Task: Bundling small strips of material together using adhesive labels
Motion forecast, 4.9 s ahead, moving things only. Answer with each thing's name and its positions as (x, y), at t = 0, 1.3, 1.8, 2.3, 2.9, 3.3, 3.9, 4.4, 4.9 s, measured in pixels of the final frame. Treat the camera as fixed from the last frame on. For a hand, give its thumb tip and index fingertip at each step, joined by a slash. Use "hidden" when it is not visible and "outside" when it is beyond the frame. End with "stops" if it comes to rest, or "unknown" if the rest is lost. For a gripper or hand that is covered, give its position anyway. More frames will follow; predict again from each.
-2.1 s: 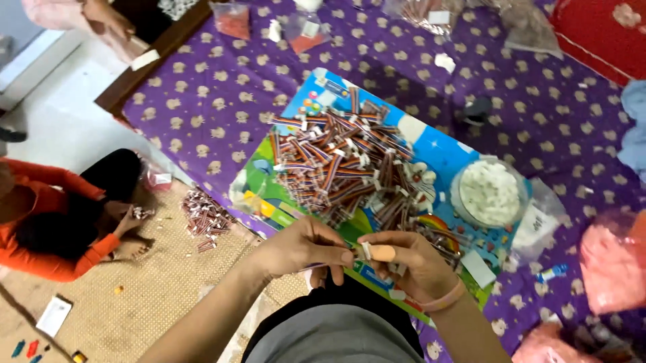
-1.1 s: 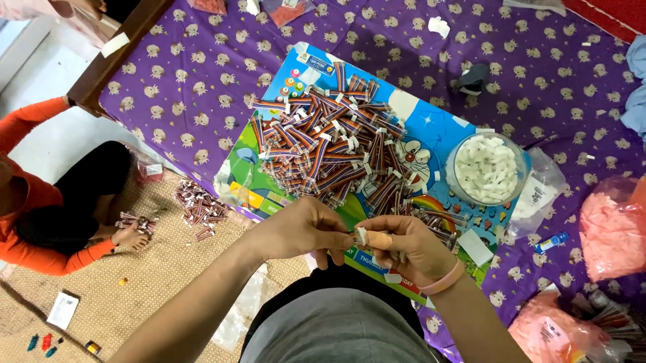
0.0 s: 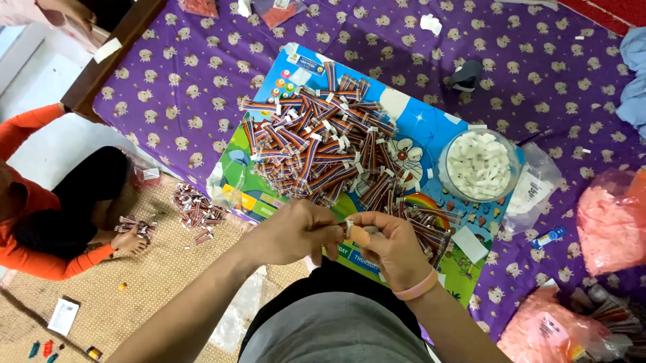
striped ribbon wire strip: (329, 228) (343, 214) hidden hidden hidden hidden hidden hidden hidden
striped ribbon wire strip: hidden hidden hidden (401, 217) (349, 231) (344, 272) (338, 237) (344, 249) (335, 252)
handful of small white clips: (371, 231) hidden hidden hidden (384, 259) (383, 257) (382, 253) hidden hidden
left hand: (339, 234)/(342, 250) (342, 221)/(341, 219) (332, 174)/(337, 159) (389, 243)/(396, 233) (351, 215)/(362, 212) (362, 260)/(368, 265) (341, 241)/(349, 240) (338, 267)/(347, 266) (328, 268)/(337, 268)
right hand: (351, 229)/(347, 223) (357, 220)/(352, 210) (448, 219)/(454, 205) (419, 236)/(408, 233) (359, 257)/(356, 258) (363, 233)/(356, 227) (362, 217)/(344, 209) (360, 234)/(352, 230) (363, 238)/(353, 234)

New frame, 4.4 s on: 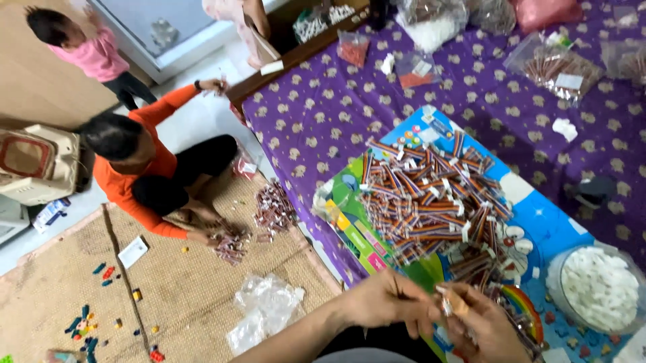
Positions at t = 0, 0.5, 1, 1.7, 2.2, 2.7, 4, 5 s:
striped ribbon wire strip: (432, 302) (420, 302) (414, 296) (400, 299) (407, 302) (410, 302) (425, 283) (421, 281)
left hand: (433, 314)/(441, 319) (424, 311)/(430, 316) (421, 302)/(415, 315) (430, 307)/(427, 315) (436, 310)/(430, 318) (434, 313)/(430, 316) (436, 297)/(433, 301) (432, 293)/(432, 304)
right hand: (446, 296)/(437, 289) (446, 302)/(434, 294) (440, 309)/(431, 299) (447, 304)/(438, 292) (453, 311)/(440, 295) (451, 308)/(441, 298) (437, 295)/(435, 288) (438, 291)/(435, 285)

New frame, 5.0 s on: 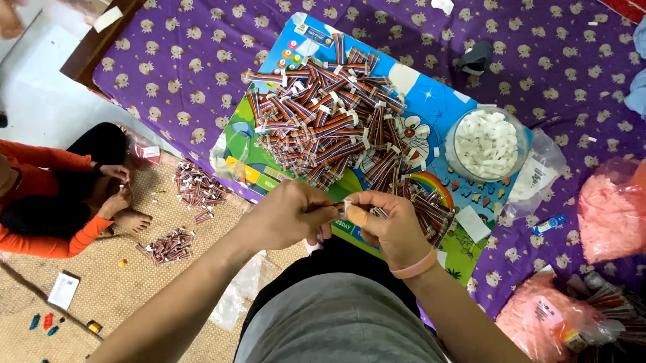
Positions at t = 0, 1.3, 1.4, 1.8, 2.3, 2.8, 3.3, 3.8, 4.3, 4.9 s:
striped ribbon wire strip: (327, 208) (343, 200) (343, 201) (352, 205) (354, 201) hidden hidden hidden hidden hidden
striped ribbon wire strip: hidden hidden hidden hidden hidden hidden hidden (418, 230) (389, 208) (360, 249)
left hand: (335, 216)/(340, 226) (339, 196)/(330, 201) (340, 199)/(333, 201) (350, 206)/(344, 205) (356, 205)/(348, 204) (354, 153)/(357, 154) (363, 190)/(370, 180) (407, 232)/(414, 227) (403, 228)/(407, 230) (392, 237)/(397, 245)
right hand: (349, 210)/(346, 205) (355, 205)/(351, 197) (357, 207)/(353, 199) (364, 211)/(358, 201) (365, 210)/(359, 201) (412, 183)/(404, 184) (434, 235)/(443, 230) (445, 230)/(442, 246) (389, 235)/(382, 247) (381, 202)/(376, 206)

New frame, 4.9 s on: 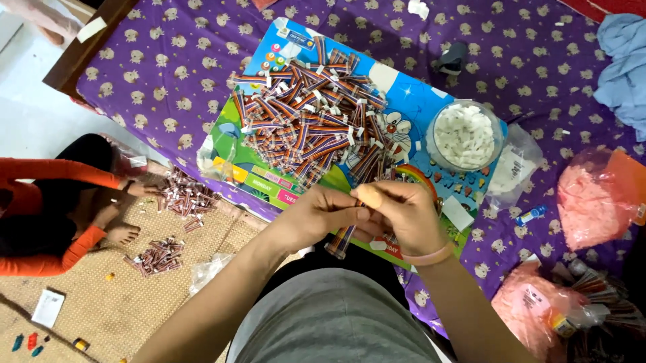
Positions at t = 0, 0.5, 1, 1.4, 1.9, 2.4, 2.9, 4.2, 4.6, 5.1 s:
striped ribbon wire strip: (344, 234) (324, 207) (323, 206) (320, 228) (322, 239) (319, 245) (304, 241) (318, 227) (324, 215) (329, 217)
handful of small white clips: hidden (372, 213) (369, 211) (368, 213) (370, 227) hidden hidden hidden (369, 215) (372, 214)
left hand: (373, 218)/(379, 226) (338, 195)/(343, 200) (335, 201)/(341, 209) (341, 212)/(345, 218) (343, 231)/(347, 234) (340, 240)/(346, 244) (329, 238)/(331, 244) (330, 235)/(330, 237) (333, 225)/(334, 231) (334, 213)/(332, 229)
right hand: (363, 188)/(358, 193) (365, 197)/(350, 184) (363, 188)/(345, 177) (363, 208)/(348, 194) (353, 211)/(346, 197) (346, 223)/(341, 226) (355, 227)/(345, 219) (348, 227)/(343, 216) (343, 220)/(342, 216) (350, 217)/(345, 213)

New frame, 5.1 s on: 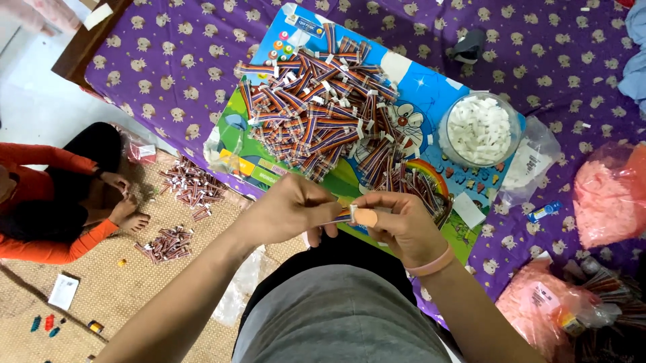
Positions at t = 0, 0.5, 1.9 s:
left hand: (342, 213)/(339, 229) (345, 220)/(349, 230) (368, 211)/(367, 205)
right hand: (358, 215)/(354, 210) (352, 212)/(351, 206) (431, 215)/(437, 226)

